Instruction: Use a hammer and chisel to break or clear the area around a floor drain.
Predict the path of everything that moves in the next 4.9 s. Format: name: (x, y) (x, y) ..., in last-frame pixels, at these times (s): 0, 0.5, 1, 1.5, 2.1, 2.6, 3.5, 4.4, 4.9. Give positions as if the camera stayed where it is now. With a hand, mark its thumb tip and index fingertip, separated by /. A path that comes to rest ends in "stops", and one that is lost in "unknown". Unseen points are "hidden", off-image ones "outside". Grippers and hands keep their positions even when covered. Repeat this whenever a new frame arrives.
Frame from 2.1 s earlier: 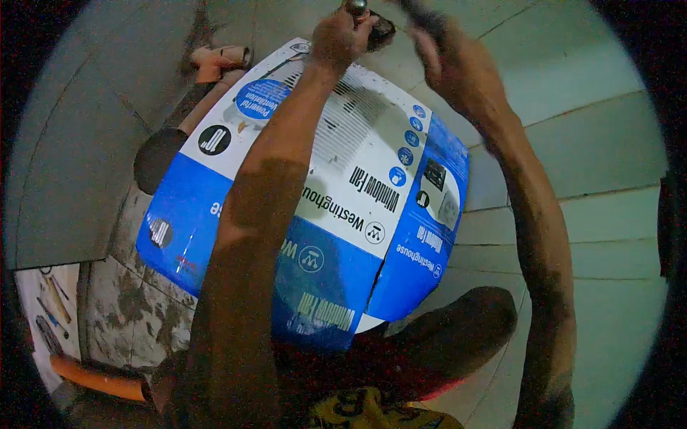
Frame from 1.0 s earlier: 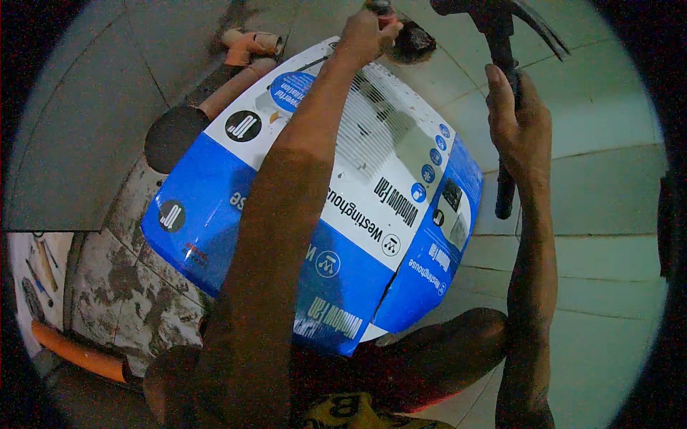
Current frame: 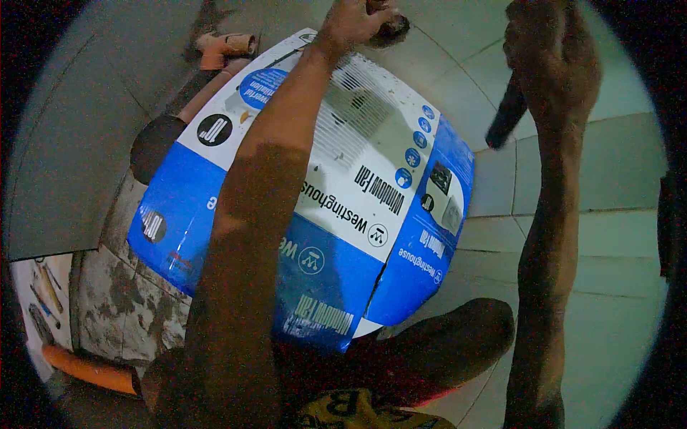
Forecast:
claw hammer with black handle: (526, 64) (537, 61) (515, 60) (433, 26) outside (486, 21) (430, 119) (416, 71) (436, 100)
chisel with orange grip: (376, 6) (378, 4) (398, 6) (376, 11) (367, 14) (371, 21) (371, 30) (365, 38) (389, 46)
left hand: (397, 12)/outside (403, 7)/(389, 1) (421, 16)/(404, 9) (403, 25)/(391, 15) (392, 23)/(380, 15) (395, 33)/(387, 20) (396, 39)/(389, 26) (381, 48)/(381, 30) (402, 48)/(397, 34)

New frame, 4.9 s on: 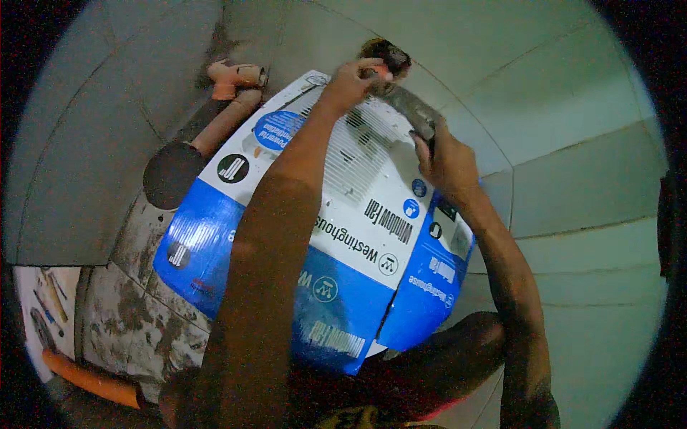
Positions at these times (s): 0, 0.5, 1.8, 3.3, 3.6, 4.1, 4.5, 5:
claw hammer with black handle: (427, 127) (408, 207) (399, 214) (398, 209) (407, 211) (412, 214) stops
chisel with orange grip: (378, 75) (355, 71) (381, 60) (354, 52) (364, 64) (364, 69) (371, 75) (355, 65)
left hand: (391, 77)/(385, 63) (369, 71)/(351, 72) (393, 75)/(378, 66) (358, 51)/(341, 45) (373, 66)/(367, 68) (374, 80)/(368, 78) (381, 88)/(377, 83) (370, 68)/(362, 76)
right hand: (421, 140)/(440, 136) (414, 219)/(427, 199) (400, 229)/(409, 200) (397, 223)/(405, 196) (407, 222)/(415, 197) (416, 219)/(417, 199) (422, 223)/(422, 201) (416, 224)/(417, 200)

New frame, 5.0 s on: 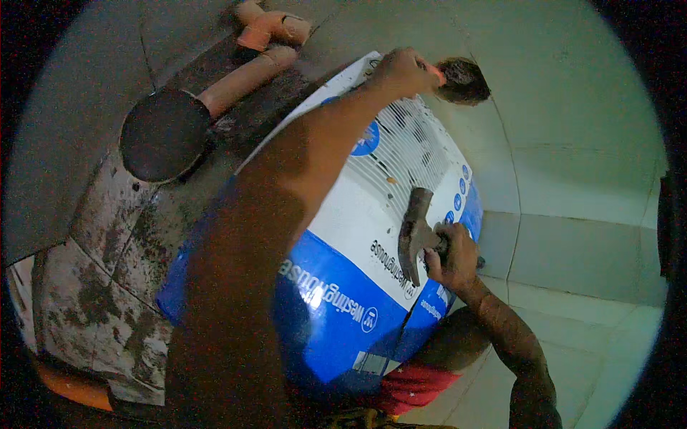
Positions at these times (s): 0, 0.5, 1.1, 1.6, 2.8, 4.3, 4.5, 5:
claw hammer with black handle: (437, 242) (425, 233) (427, 231) (426, 231) (442, 231) (458, 217) (459, 219) (439, 216)
chisel with orange grip: (432, 72) (424, 27) (404, 65) (390, 61) (435, 54) (30, 249) (31, 257) (31, 257)
left hand: (448, 85)/(430, 85) (444, 19)/(438, 23) (417, 52)/(404, 57) (409, 61)/(390, 57) (460, 62)/(445, 53) (36, 216)/(31, 218) unknown
right hand: (436, 248)/(445, 228) (422, 243)/(437, 223) (424, 245)/(439, 224) (425, 246)/(437, 229) (447, 240)/(445, 230) (456, 244)/(456, 232) (437, 237)/(441, 222) (448, 236)/(452, 219)

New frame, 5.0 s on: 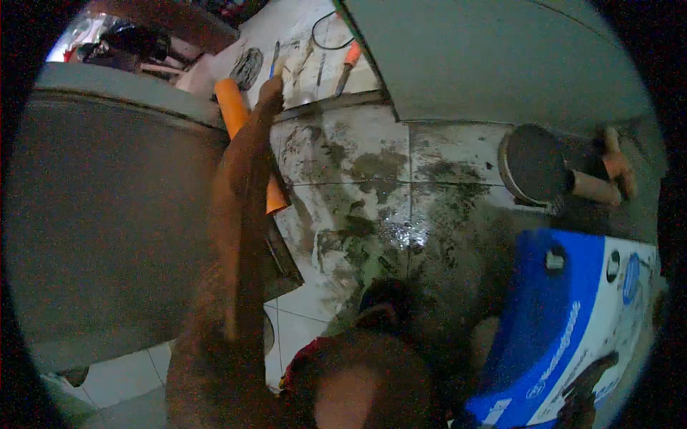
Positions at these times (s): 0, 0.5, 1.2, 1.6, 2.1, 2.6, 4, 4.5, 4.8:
pale wooden stick: (277, 77) (603, 396) (642, 283) (637, 312) (620, 382) (639, 303) (643, 327) (638, 271) (642, 333)
left hand: (304, 87)/(294, 92) (292, 125)/(303, 112) (640, 339)/(638, 336) unknown
right hand: (573, 408)/(581, 403) (583, 397)/(588, 392) unknown

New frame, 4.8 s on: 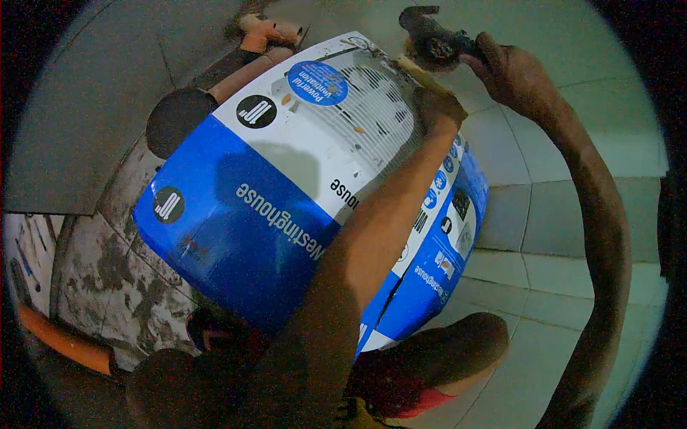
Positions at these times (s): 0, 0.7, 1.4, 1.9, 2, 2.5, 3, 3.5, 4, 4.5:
claw hammer with black handle: (474, 49) (420, 30) (429, 46) (416, 57) (417, 44) (427, 40) (422, 31) (398, 19) (404, 46) (421, 49)
pale wooden stick: (432, 85) (417, 84) (416, 79) (417, 82) (408, 77) (412, 78) (402, 74) (410, 73) (425, 80) (413, 78)
left hand: (443, 101)/(437, 100) (447, 103)/(440, 104) (445, 107)/(431, 101) (440, 79)/(428, 69) (440, 89)/(424, 81) (435, 96)/(421, 94) (430, 96)/(423, 95) (429, 91)/(419, 84) (438, 84)/(409, 78) (422, 78)/(382, 66)
right hand: (456, 53)/(467, 39) (427, 44)/(441, 33) (429, 62)/(430, 34) (421, 66)/(420, 42) (427, 61)/(427, 37) (426, 56)/(432, 32) (425, 45)/(438, 30) (407, 38)/(411, 17) (413, 58)/(415, 32) (416, 60)/(415, 36)

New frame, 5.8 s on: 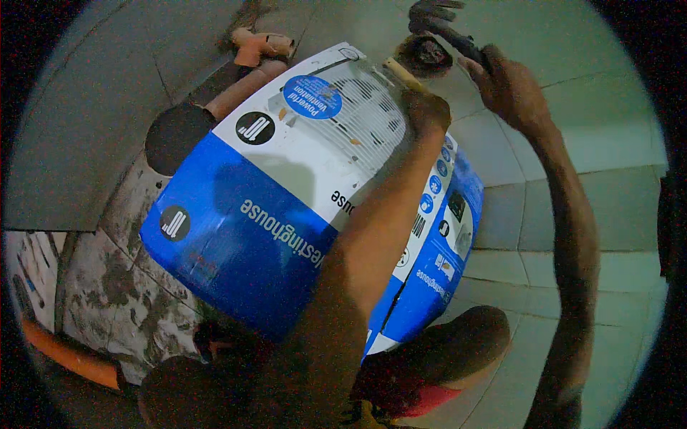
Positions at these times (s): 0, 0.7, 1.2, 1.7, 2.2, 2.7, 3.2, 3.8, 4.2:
claw hammer with black handle: (472, 54) (498, 140) (487, 156) (436, 196) (411, 206) (409, 205) (407, 207) (411, 205) (414, 204)
pale wooden stick: (412, 85) (364, 44) (363, 45) (367, 110) (371, 124) (371, 124) (371, 124) (371, 124) (366, 119)
left hand: (429, 108)/(425, 107) (346, 45)/(343, 41) (356, 49)/(352, 37) (357, 111)/(359, 92) (376, 64)/(369, 56) (391, 60)/(387, 55) (407, 54)/(401, 49) (374, 98)/(358, 88) (357, 119)/(359, 102)
right hand: (459, 56)/(479, 55) (494, 148)/(499, 158) (481, 169)/(491, 172) (434, 209)/(451, 196) (413, 219)/(431, 200) (407, 220)/(425, 202) (407, 220)/(423, 203) (413, 220)/(428, 205) (413, 219)/(428, 201)

